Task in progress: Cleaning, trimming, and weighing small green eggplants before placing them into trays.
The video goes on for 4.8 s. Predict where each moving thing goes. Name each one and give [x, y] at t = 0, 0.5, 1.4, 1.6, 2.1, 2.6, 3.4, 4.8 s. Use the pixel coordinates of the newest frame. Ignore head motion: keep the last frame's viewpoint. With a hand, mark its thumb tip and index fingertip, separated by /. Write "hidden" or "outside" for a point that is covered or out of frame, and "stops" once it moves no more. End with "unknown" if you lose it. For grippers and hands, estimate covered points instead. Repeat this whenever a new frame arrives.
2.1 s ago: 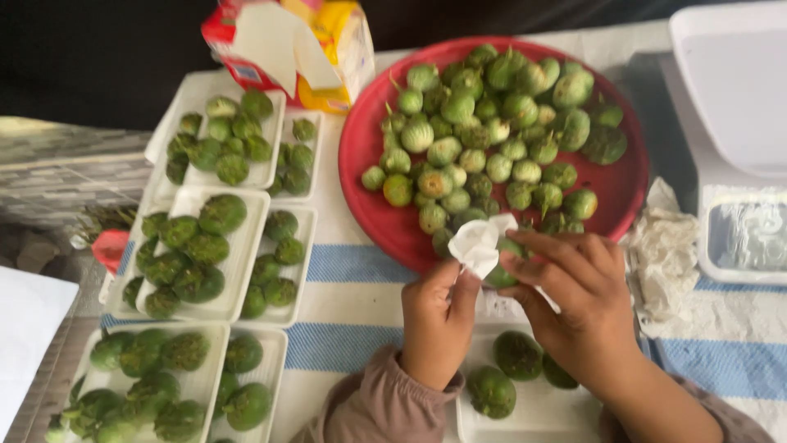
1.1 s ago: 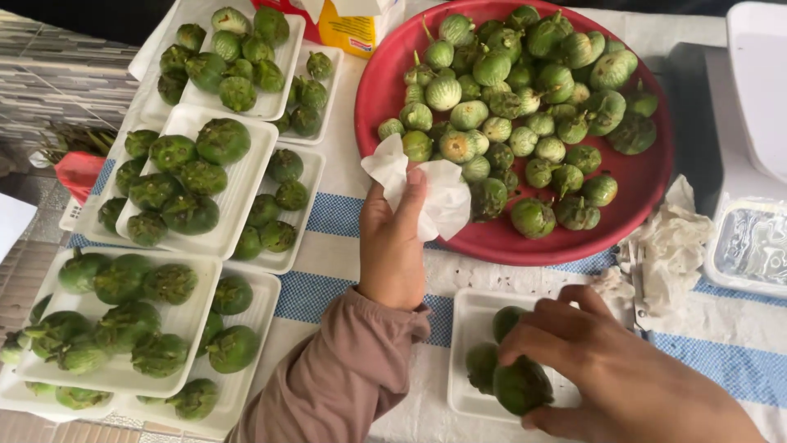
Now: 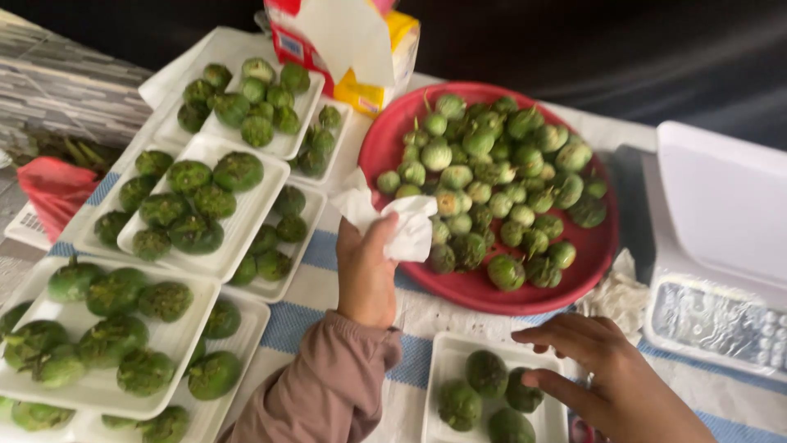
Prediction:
white tissue: [393, 221] [401, 238] [461, 253] [476, 263] [472, 285] [510, 265] [502, 276] [519, 285]
pale striped green eggplant: [567, 190] [567, 190] [597, 265] [590, 275] [527, 283] [503, 295] [501, 297] [529, 314]
left hand: [388, 219]/[378, 189] [391, 234]/[387, 203] [436, 239]/[461, 225] [457, 253]/[470, 246] [484, 309]/[496, 290] [487, 285]/[509, 259] [482, 279]/[504, 278] [522, 312]/[528, 262]
right hand: [522, 383]/[511, 345] [626, 210]/[608, 193] [632, 285]/[587, 245] [628, 290]/[577, 266] [531, 313]/[544, 264] [493, 320]/[512, 280] [528, 309]/[534, 282] [544, 288]/[536, 275]

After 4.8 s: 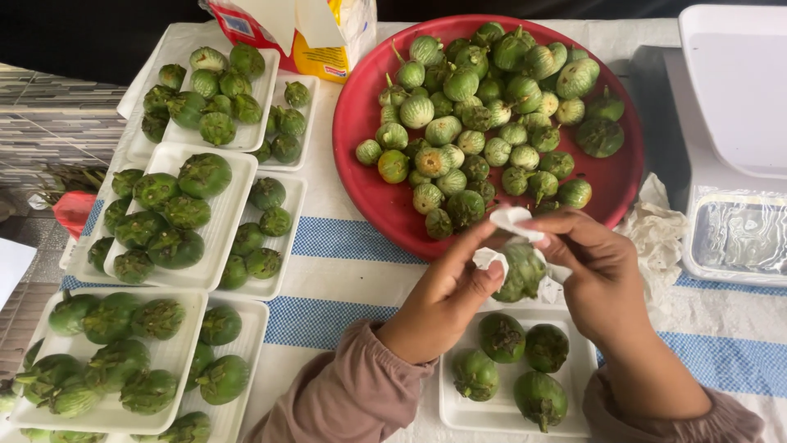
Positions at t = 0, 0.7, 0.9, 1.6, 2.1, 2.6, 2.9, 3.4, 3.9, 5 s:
white tissue: [504, 240] [493, 251] [480, 251] [454, 247] [477, 227] [495, 233] [474, 233] [482, 220] [475, 206] [480, 216]
pale striped green eggplant: [518, 271] [500, 270] [492, 272] [476, 257] [494, 251] [509, 248] [547, 216] [515, 241] [501, 239] [505, 245]
left hand: [502, 273]/[508, 213] [474, 252]/[503, 224] [470, 247]/[493, 222] [455, 233]/[460, 214] [468, 239]/[480, 237] [483, 257]/[486, 230] [454, 239]/[472, 228] [484, 256]/[489, 233] [470, 249]/[470, 221] [474, 250]/[475, 220]
right hand: [537, 238]/[526, 225] [485, 305]/[503, 247] [474, 310]/[493, 242] [485, 297]/[496, 228] [485, 278]/[520, 229] [491, 275]/[529, 222] [547, 254]/[562, 192] [496, 285]/[538, 222] [499, 283]/[540, 248] [515, 281]/[531, 235]

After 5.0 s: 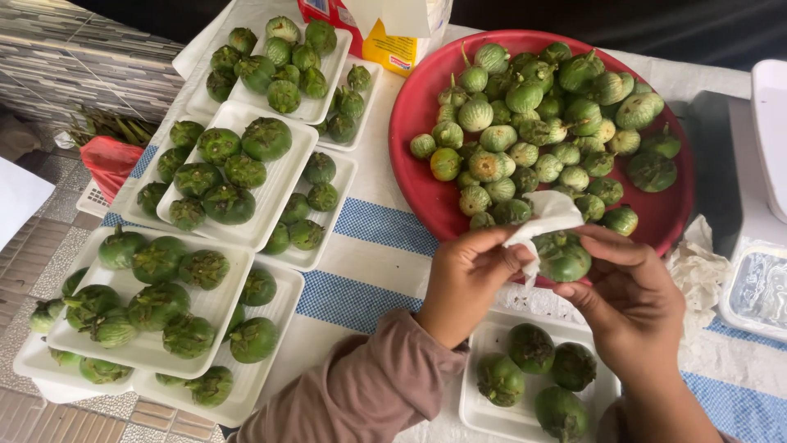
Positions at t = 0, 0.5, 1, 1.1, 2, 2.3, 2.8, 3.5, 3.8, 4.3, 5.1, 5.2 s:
white tissue: [541, 224] [518, 233] [531, 232] [546, 238] [540, 221] [535, 230] [532, 246] [481, 223] [471, 212] [457, 208] [444, 208] [445, 206]
pale striped green eggplant: [562, 256] [556, 248] [561, 261] [567, 259] [556, 243] [551, 255] [582, 244] [599, 397] [581, 398] stops
left hand: [532, 255]/[533, 227] [520, 241]/[518, 233] [526, 247]/[538, 221] [535, 254]/[550, 224] [536, 259]/[538, 232] [508, 257]/[531, 224] [532, 251]/[530, 250] [458, 204]/[476, 197] [461, 200]/[471, 189] [447, 195]/[458, 189] [419, 189]/[444, 203] [419, 189]/[439, 220]
right hand: [563, 293]/[589, 250] [564, 279]/[575, 237] [584, 286]/[583, 234] [585, 281]/[578, 232] [552, 274]/[586, 231] [534, 287]/[567, 238] [558, 271]/[613, 222] [607, 429]/[598, 389] [628, 428]/[616, 373] [622, 184]/[621, 182] [640, 138]/[618, 130] [672, 133]/[641, 130]

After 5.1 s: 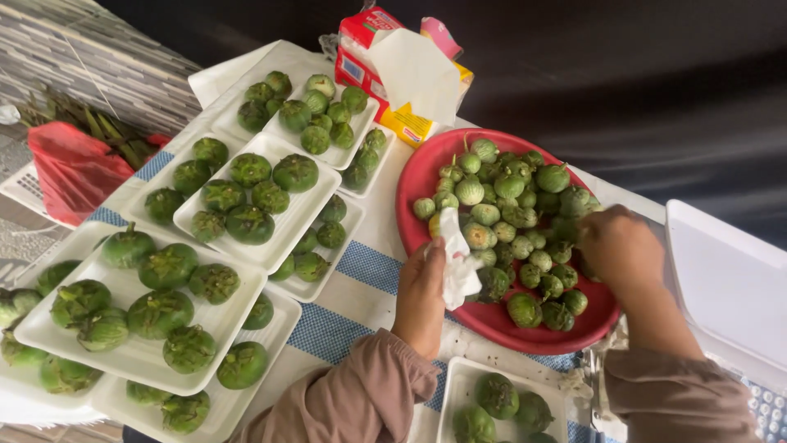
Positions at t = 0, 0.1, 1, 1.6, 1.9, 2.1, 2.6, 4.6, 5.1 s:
white tissue: [456, 261] [463, 259] [468, 258] [486, 293] [501, 301] [493, 290] [480, 280] hidden hidden
white foam tray: [502, 412] [502, 412] [502, 412] [502, 412] [514, 434] [508, 422] outside [744, 294] [744, 294]
round green eggplant: outside outside outside outside outside outside outside [743, 302] [743, 302]
pale striped green eggplant: [539, 439] [539, 439] [539, 439] [539, 439] outside outside outside outside outside
oval green eggplant: [564, 231] [564, 231] [608, 252] [578, 334] stops
left hand: [440, 241]/[456, 257] [445, 241]/[454, 270] [471, 268]/[484, 262] [476, 279]/[479, 288] [484, 290]/[478, 302] [479, 279]/[470, 293] [482, 267]/[460, 237] unknown
right hand: [596, 235]/[580, 226] [618, 236]/[596, 229] [599, 271]/[625, 245] [615, 398]/[614, 384] [569, 440]/outside [563, 428]/[562, 423] [617, 441]/[603, 426] unknown

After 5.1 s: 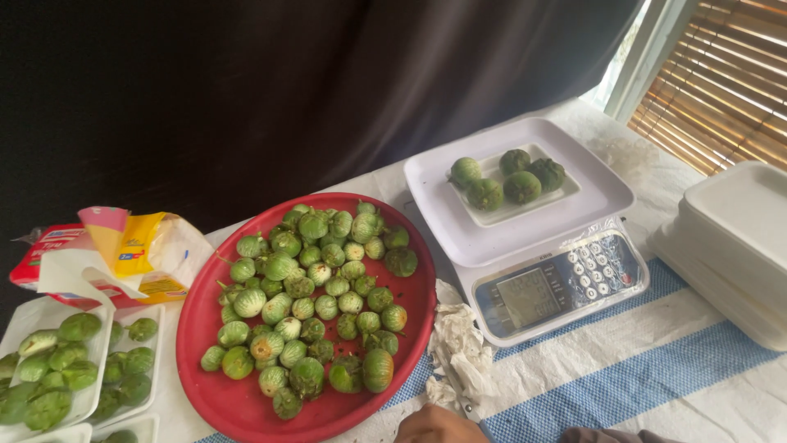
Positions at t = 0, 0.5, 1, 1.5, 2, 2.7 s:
white tissue: hidden [328, 430] [327, 439] outside outside outside

